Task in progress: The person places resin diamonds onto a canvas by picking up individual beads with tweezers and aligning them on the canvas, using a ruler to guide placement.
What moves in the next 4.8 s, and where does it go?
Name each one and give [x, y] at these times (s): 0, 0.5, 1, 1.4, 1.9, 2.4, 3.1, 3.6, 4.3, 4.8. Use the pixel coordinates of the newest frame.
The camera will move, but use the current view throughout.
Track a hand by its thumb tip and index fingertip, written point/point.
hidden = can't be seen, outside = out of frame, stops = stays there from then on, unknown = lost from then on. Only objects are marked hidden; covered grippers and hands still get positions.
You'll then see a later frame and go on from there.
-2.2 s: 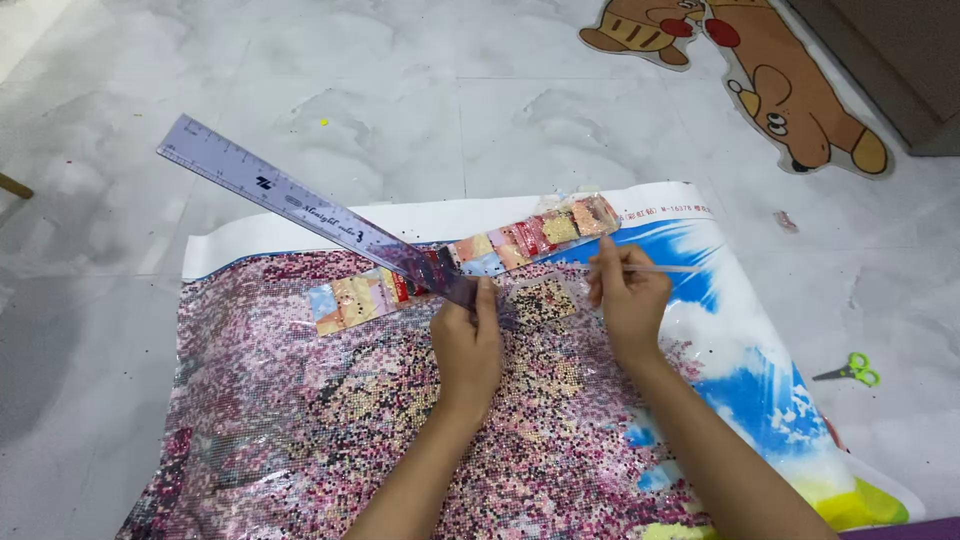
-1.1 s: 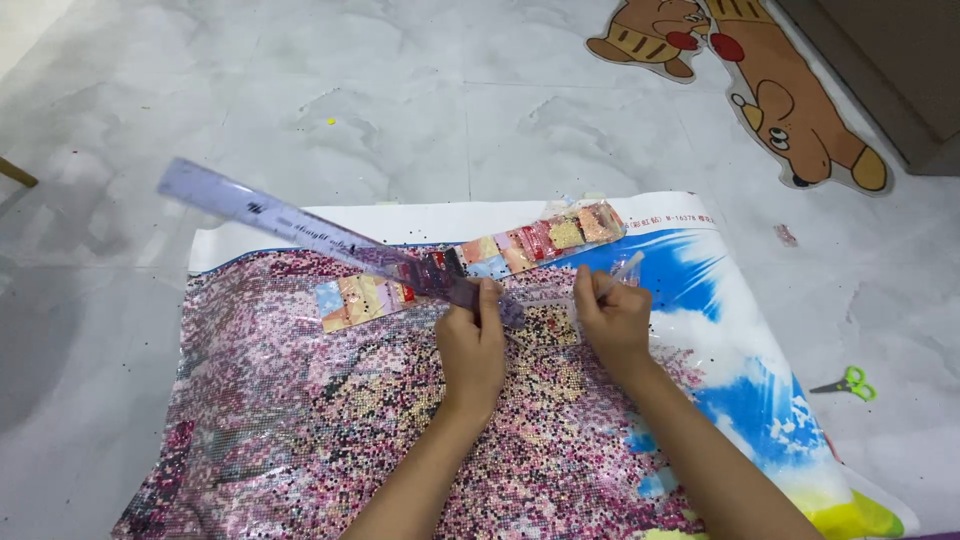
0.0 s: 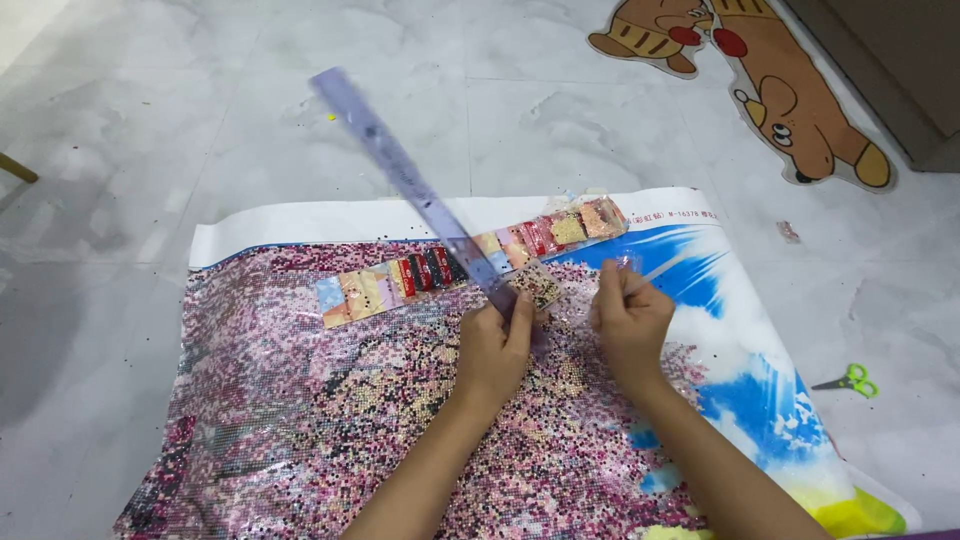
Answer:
translucent purple ruler: [437, 214] [447, 213] [455, 213] [458, 217] [456, 215] [397, 233] [401, 230] [403, 227] [452, 212] [452, 212]
thin pale bead-picking pen: [630, 289] [594, 298] [590, 290] [566, 304] [567, 298] [614, 231] [591, 241] [584, 273] [586, 299] [586, 298]
left hand: [536, 301]/[547, 328] [538, 307]/[540, 331] [542, 313]/[540, 335] [540, 310]/[533, 337] [538, 310]/[536, 337] [503, 289]/[521, 308] [506, 290]/[522, 309] [517, 294]/[530, 314] [528, 303]/[530, 339] [531, 305]/[530, 340]
right hand: [605, 263]/[589, 310] [559, 287]/[568, 333] [564, 290]/[561, 333] [543, 295]/[555, 333] [537, 298]/[551, 337] [561, 227]/[570, 268] [556, 236]/[560, 276] [586, 239]/[575, 285] [554, 288]/[559, 332] [554, 289]/[554, 330]

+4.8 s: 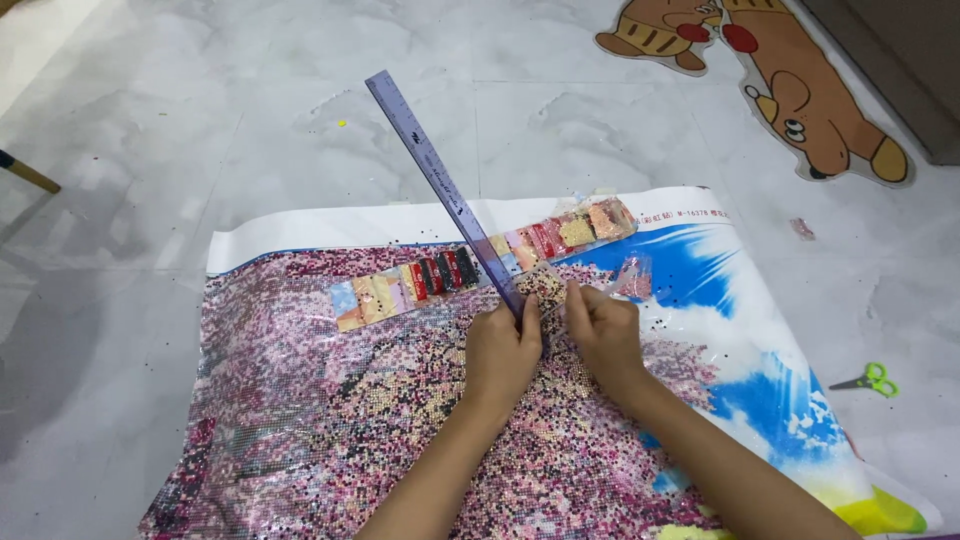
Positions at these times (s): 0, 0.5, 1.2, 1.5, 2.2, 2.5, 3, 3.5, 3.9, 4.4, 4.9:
translucent purple ruler: [463, 214] [465, 218] [419, 231] [402, 244] [409, 243] stops
thin pale bead-picking pen: [598, 299] [594, 308] [657, 271] [617, 231] [620, 232] [599, 238] [588, 243] [597, 241] [591, 246] stops
left hand: [543, 306]/[543, 340] [543, 304]/[540, 339] [527, 293]/[543, 319] [506, 285]/[526, 303] stops
right hand: [566, 289]/[566, 331] [559, 299]/[564, 331] [622, 256]/[607, 285] [577, 227]/[574, 263] [576, 229]/[576, 269] [560, 233]/[566, 271] [553, 241]/[569, 277] [565, 235]/[573, 275] [553, 235]/[565, 276] [542, 244]/[559, 280] [538, 243]/[556, 273]

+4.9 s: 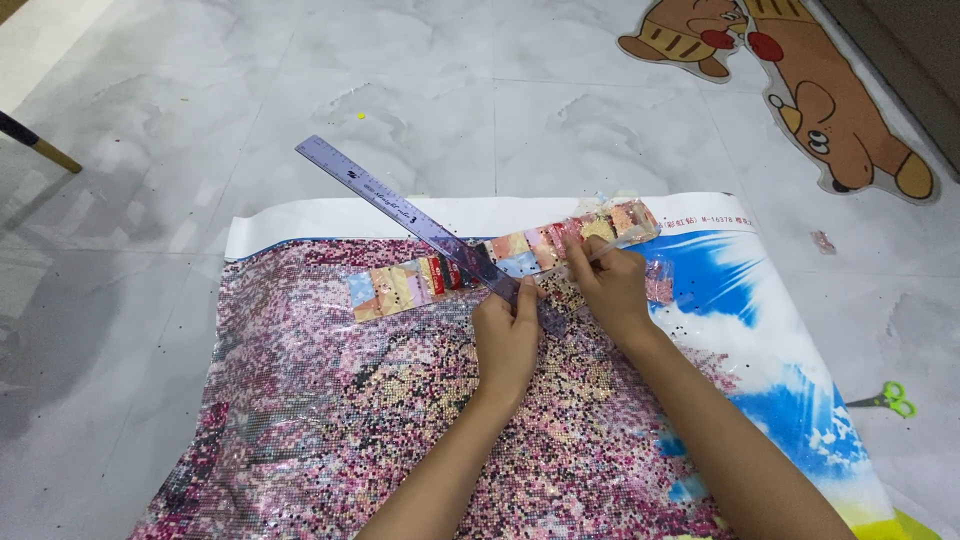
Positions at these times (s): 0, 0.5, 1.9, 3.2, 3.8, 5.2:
translucent purple ruler: [432, 234] [441, 223] [490, 205] [471, 208] [471, 207] [408, 219]
thin pale bead-picking pen: [607, 247] [634, 272] [582, 311] [606, 301] [612, 302] [624, 299]
left hand: [529, 282]/[549, 301] [542, 287]/[560, 308] [563, 302]/[556, 336] [552, 297]/[558, 329] [551, 296]/[557, 329] [526, 273]/[542, 295]
right hand: [559, 242]/[577, 273] [604, 255]/[595, 296] [556, 303]/[568, 331] [570, 299]/[578, 336] [578, 293]/[580, 332] [587, 290]/[584, 329]

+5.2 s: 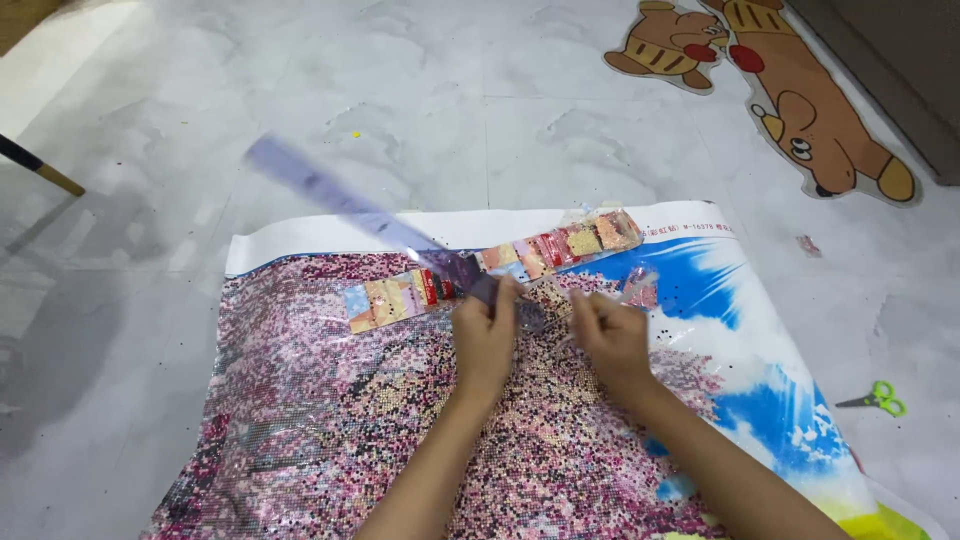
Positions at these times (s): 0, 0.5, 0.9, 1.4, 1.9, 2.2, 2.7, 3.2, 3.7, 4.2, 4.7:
translucent purple ruler: [398, 234] [353, 261] [357, 259] [355, 255] [354, 238] [354, 250] [403, 227] [403, 227] [405, 226] [401, 227] [418, 232]
thin pale bead-picking pen: [607, 306] [585, 320] [606, 417] [602, 416] [636, 284] [615, 287] [591, 262] [595, 265] [589, 265] [600, 260] [630, 299]
left hand: [512, 283]/[528, 304] [470, 272]/[487, 285] [467, 270]/[485, 283] [468, 272]/[486, 282] [488, 275]/[502, 290] [490, 274]/[500, 279] [518, 287]/[522, 290] [517, 288]/[521, 293] [517, 289]/[521, 296] [515, 284]/[517, 289] [549, 307]/[558, 318]
right hand: [571, 298]/[570, 335] [545, 325]/[547, 338] [569, 379]/[554, 346] [568, 375]/[553, 342] [615, 235]/[583, 282] [559, 248]/[560, 245] [563, 259]/[569, 295] [566, 257]/[571, 296] [563, 257]/[568, 294] [572, 254]/[565, 291] [624, 272]/[607, 314]

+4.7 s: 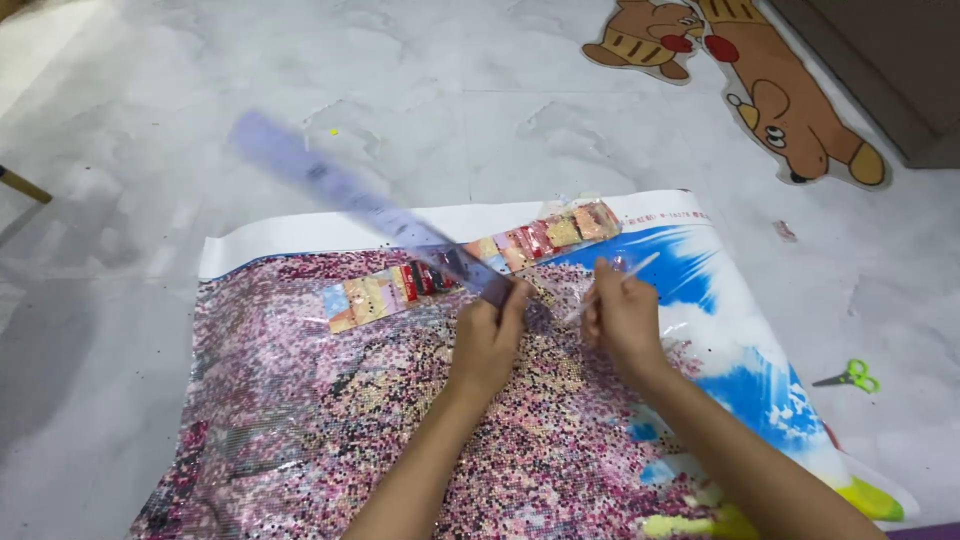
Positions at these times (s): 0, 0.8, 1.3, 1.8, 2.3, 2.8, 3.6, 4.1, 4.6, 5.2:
translucent purple ruler: [396, 226] [491, 219] [493, 220] [493, 216] [372, 227] [354, 229] [375, 217] [376, 217] [400, 213] [458, 203]
thin pale bead-picking pen: [610, 288] [601, 320] [599, 314] [597, 312] [625, 293] [574, 255] [574, 255] [570, 256] [597, 273] [579, 294]
left hand: [530, 297]/[540, 309] [547, 322]/[540, 350] [547, 321]/[537, 351] [548, 322]/[537, 352] [496, 284]/[516, 298] [472, 275]/[489, 289] [479, 277]/[494, 294] [478, 278]/[491, 296] [514, 290]/[526, 309] [523, 302]/[526, 332]
right hand: [604, 261]/[588, 303] [574, 308]/[573, 344] [574, 304]/[568, 342] [570, 303]/[566, 341] [616, 270]/[592, 307] [543, 247]/[545, 286] [546, 245]/[543, 281] [541, 246]/[542, 282] [586, 251]/[567, 296] [548, 286]/[547, 329]

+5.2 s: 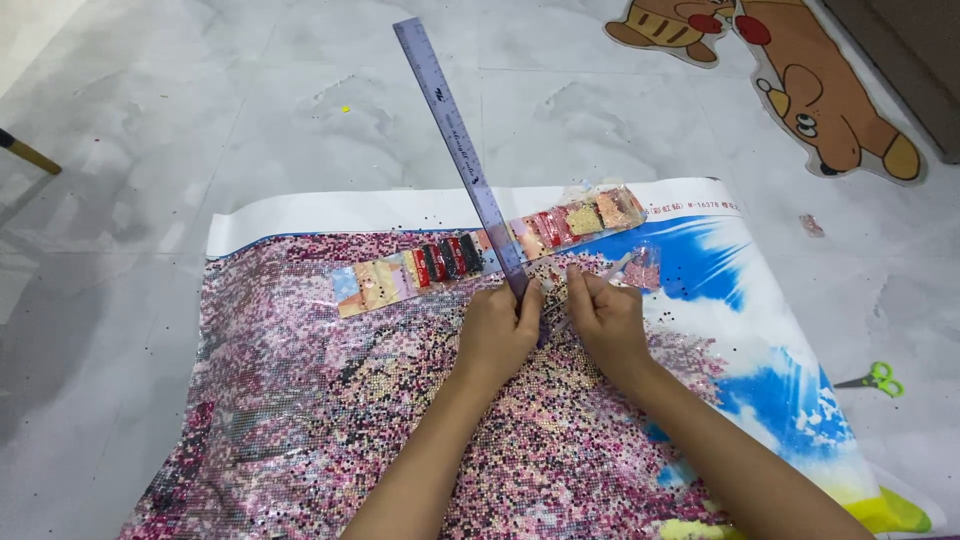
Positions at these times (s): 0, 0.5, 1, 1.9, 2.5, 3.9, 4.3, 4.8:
translucent purple ruler: [475, 183] [482, 189] [486, 189] [467, 192] [384, 213] [386, 205] [459, 185] [476, 187]
thin pale bead-picking pen: [600, 283] [570, 296] [582, 285] [618, 278] [602, 240] [599, 238] [609, 282] [592, 284]
left hand: [542, 290]/[543, 321] [544, 294]/[540, 329] [542, 291]/[536, 327] [534, 283]/[543, 308] [488, 264]/[512, 281] [492, 264]/[514, 283] [539, 286]/[548, 309] [538, 291]/[540, 323]
right hand: [568, 274]/[565, 319] [542, 290]/[552, 321] [557, 280]/[557, 317] [592, 258]/[577, 305] [573, 230]/[569, 269] [572, 225]/[563, 266] [597, 257]/[577, 300] [561, 278]/[556, 317]

